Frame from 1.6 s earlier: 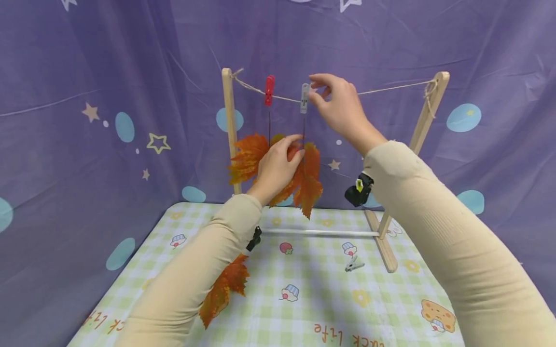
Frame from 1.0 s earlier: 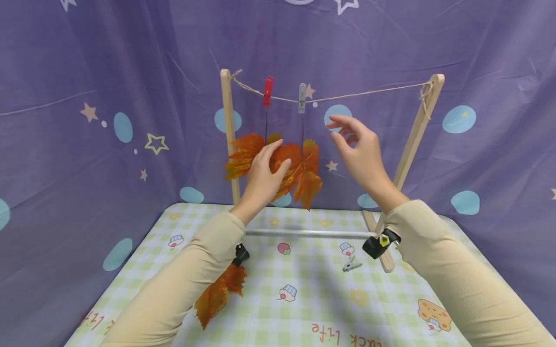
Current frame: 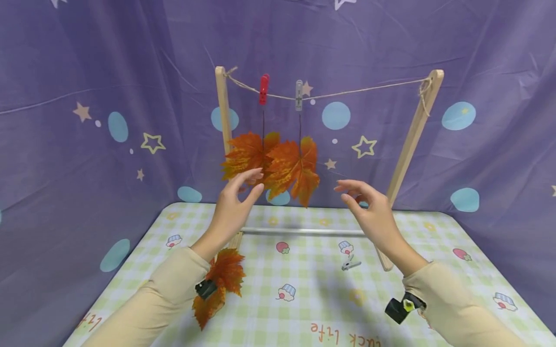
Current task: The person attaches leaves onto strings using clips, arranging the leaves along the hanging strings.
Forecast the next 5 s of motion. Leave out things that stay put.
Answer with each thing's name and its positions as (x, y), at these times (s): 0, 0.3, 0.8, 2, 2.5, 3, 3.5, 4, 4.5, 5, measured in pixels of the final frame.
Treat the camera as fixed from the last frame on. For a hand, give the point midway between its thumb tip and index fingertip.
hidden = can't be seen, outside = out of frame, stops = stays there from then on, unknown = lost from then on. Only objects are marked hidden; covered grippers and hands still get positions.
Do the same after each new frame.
left hand: (257, 177) (249, 187) (245, 200) (225, 214) (216, 218) (217, 222) (219, 227) (216, 234) (216, 241) (214, 240)
right hand: (332, 189) (336, 203) (339, 218) (346, 245) (351, 250) stops

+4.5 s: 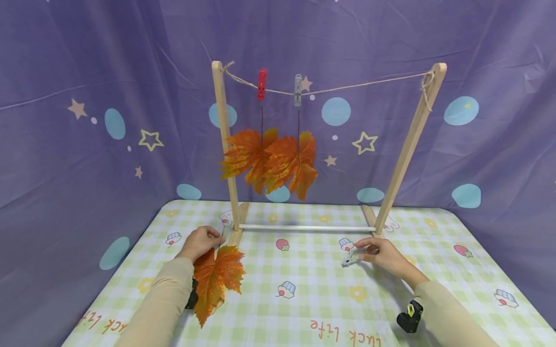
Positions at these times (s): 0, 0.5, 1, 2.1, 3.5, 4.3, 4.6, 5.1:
orange maple leaf: (215, 276) (212, 275) (212, 275) (234, 273) (307, 253) (325, 226) (330, 217) (341, 199)
left hand: (216, 239) (214, 238) (214, 234) (242, 225) (318, 207) (328, 182) (330, 171) (339, 153)

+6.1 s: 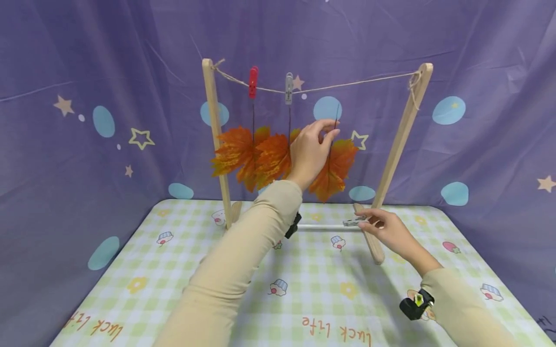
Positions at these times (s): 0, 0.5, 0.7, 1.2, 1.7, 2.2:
pale gray clothespin: (353, 222) (369, 172) (366, 157) (364, 121) (364, 89) (359, 79)
right hand: (351, 218) (366, 167) (365, 154) (365, 117) (365, 87) (361, 70)

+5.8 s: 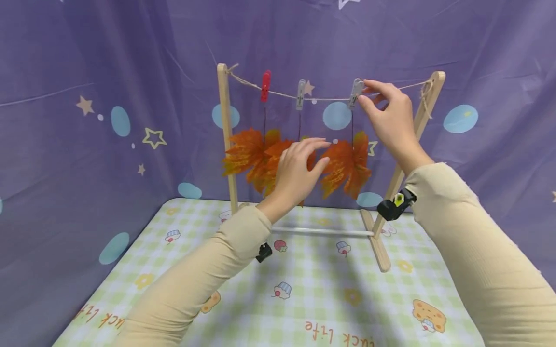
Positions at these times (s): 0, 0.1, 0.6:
left hand: (324, 152) (324, 156) (300, 182)
right hand: (355, 87) (359, 90) (381, 133)

